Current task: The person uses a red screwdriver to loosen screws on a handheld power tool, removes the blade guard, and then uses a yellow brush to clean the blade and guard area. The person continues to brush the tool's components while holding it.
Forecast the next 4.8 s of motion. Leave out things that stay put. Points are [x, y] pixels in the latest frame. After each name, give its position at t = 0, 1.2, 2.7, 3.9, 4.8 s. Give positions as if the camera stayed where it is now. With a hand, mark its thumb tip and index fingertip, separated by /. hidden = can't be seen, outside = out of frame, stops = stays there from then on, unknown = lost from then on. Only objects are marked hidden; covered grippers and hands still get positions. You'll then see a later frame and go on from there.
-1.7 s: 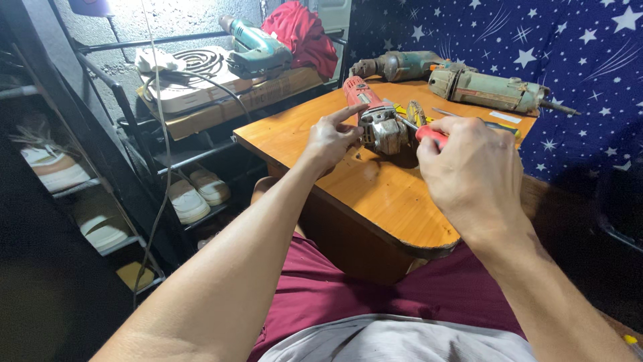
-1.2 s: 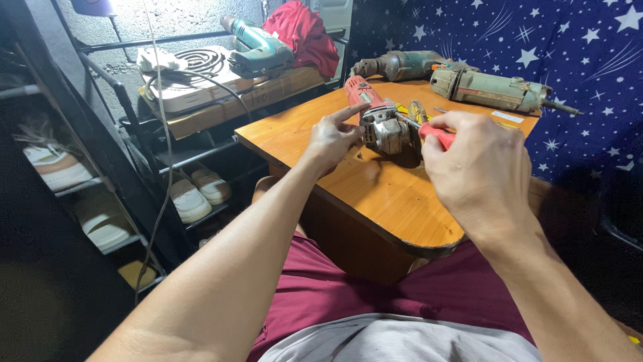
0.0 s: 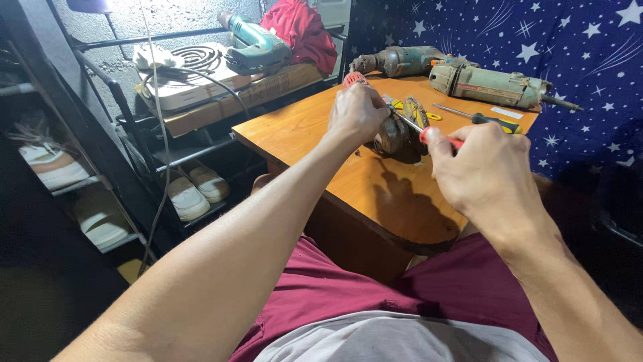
red-handled screwdriver: [434, 137] [432, 150] [444, 143] hidden hidden
left hand: [386, 111]/[383, 107] [385, 115]/[384, 107] [400, 132]/[395, 121] [343, 129]/[345, 127] [367, 118]/[364, 116]
right hand: [432, 140]/[444, 162] [432, 163]/[443, 154] [441, 146]/[453, 144] [409, 134]/[429, 155] [423, 130]/[440, 159]

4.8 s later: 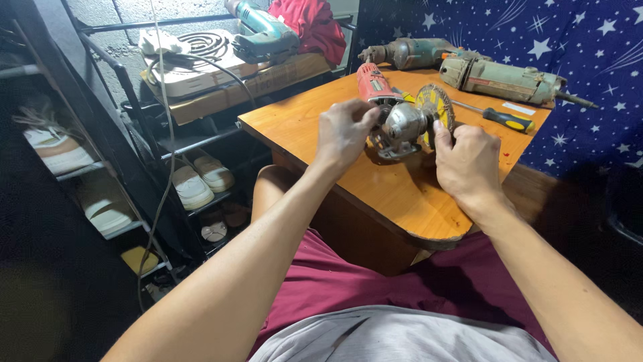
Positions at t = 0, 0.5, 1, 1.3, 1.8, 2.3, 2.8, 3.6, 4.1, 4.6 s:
metal grinder head with yellow disc: [414, 121] [416, 108] [415, 101] [416, 106] [413, 107] [411, 107] [394, 96] [306, 96] [295, 96] [296, 98]
yellow paintbrush: hidden hidden hidden hidden hidden [456, 90] [470, 86] [366, 63] [336, 71] [329, 70]
left hand: [377, 108]/[374, 107] [413, 134]/[393, 109] [418, 113]/[392, 97] [418, 120]/[399, 104] [416, 119]/[398, 109] [415, 119]/[395, 109] [400, 108]/[375, 101] [316, 105]/[292, 102] [306, 105]/[280, 101] [307, 109]/[277, 102]
right hand: [435, 122]/[450, 152] [435, 113]/[449, 144] [462, 98]/[455, 111] [441, 107]/[446, 107] [441, 124]/[447, 115] [466, 95]/[471, 93] [505, 77]/[497, 83] [402, 48]/[395, 57] [348, 53]/[357, 59] [339, 52]/[345, 61]

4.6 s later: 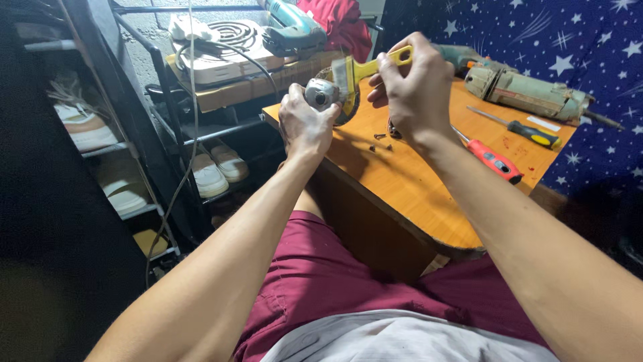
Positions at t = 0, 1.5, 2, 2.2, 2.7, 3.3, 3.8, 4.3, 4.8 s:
yellow paintbrush: [370, 68] [395, 76] [383, 98] [399, 83] [388, 109] [393, 82] [372, 95] [363, 94] [359, 99]
left hand: [338, 106]/[308, 97] [337, 96]/[312, 101] [332, 86]/[311, 102] [335, 91]/[309, 99] [344, 106]/[316, 104] [343, 107]/[315, 105] [343, 105]/[313, 106] [330, 82]/[327, 83] [320, 88]/[323, 89]
right hand: [383, 52]/[387, 61] [412, 67]/[414, 76] [399, 94]/[401, 101] [416, 79]/[414, 88] [406, 99]/[395, 104] [408, 87]/[398, 78] [394, 99]/[385, 93] [395, 98]/[377, 88] [397, 101]/[375, 89]

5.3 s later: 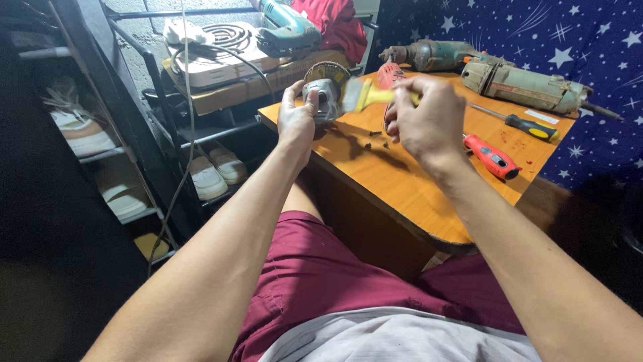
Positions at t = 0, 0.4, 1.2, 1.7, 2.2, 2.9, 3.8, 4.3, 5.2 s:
metal grinder head with yellow disc: [325, 95] [325, 95] [322, 91] [308, 73] [304, 71] [305, 75] [306, 83] stops
yellow paintbrush: [377, 97] [369, 95] [372, 63] [343, 60] [353, 72] [361, 73] [356, 55] [358, 75] [373, 61]
left hand: [314, 95]/[305, 86] [314, 91]/[315, 87] [310, 90]/[315, 71] [297, 63]/[305, 55] [289, 63]/[296, 63] [298, 71]/[297, 66] [312, 98]/[302, 81] [317, 99]/[306, 89] [285, 71]/[305, 66]
right hand: [399, 85]/[389, 93] [392, 88]/[383, 94] [402, 50]/[385, 51] [362, 46]/[350, 51] [379, 59]/[367, 62] [385, 65]/[373, 66] [380, 43]/[366, 46] [380, 66]/[371, 65] [389, 51]/[379, 53]

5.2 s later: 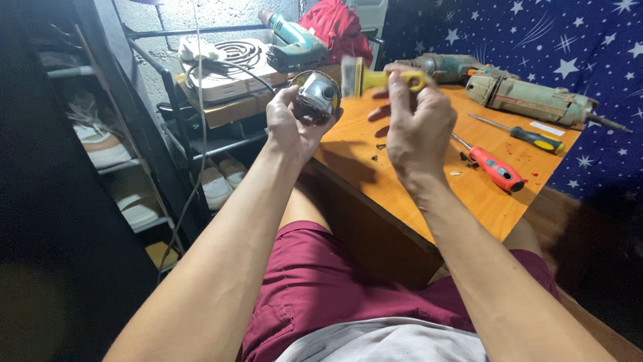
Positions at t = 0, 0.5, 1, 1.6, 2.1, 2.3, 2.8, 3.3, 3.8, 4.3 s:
yellow paintbrush: [379, 79] [374, 76] [371, 66] [370, 85] [388, 78] [370, 74] [364, 68] [389, 72] [375, 78] [368, 74]
left hand: [294, 88]/[313, 83] [291, 88]/[317, 78] [308, 113]/[304, 86] [317, 110]/[308, 85] [317, 120]/[309, 88] [320, 121]/[312, 87] [324, 119]/[315, 85] [325, 121]/[316, 89] [325, 120]/[316, 88] [335, 118]/[320, 90]
right hand: [395, 71]/[384, 72] [395, 70]/[381, 70] [401, 56]/[383, 60] [380, 78]/[376, 75] [405, 68]/[393, 67] [394, 73]/[381, 78] [390, 63]/[374, 63] [410, 65]/[395, 67] [391, 72]/[379, 76] [390, 67]/[376, 68]

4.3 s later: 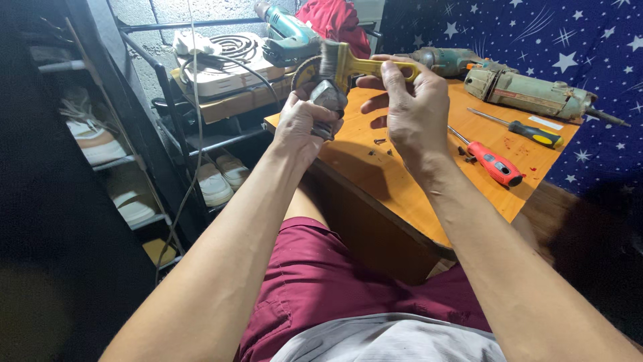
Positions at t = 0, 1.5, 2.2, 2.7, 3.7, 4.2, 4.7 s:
yellow paintbrush: [365, 67] [375, 68] [379, 98] [380, 77] [351, 81] [374, 73] [362, 78]
left hand: [332, 112]/[317, 85] [310, 75]/[320, 83] [301, 75]/[314, 82] [307, 76]/[314, 82] [332, 87]/[320, 79] [333, 92]/[320, 86] [335, 94]/[321, 86]
right hand: [388, 60]/[374, 61] [397, 60]/[380, 64] [396, 78]/[386, 85] [394, 78]/[385, 73] [365, 85]/[362, 80] [381, 72]/[379, 65] [373, 81]/[368, 74]

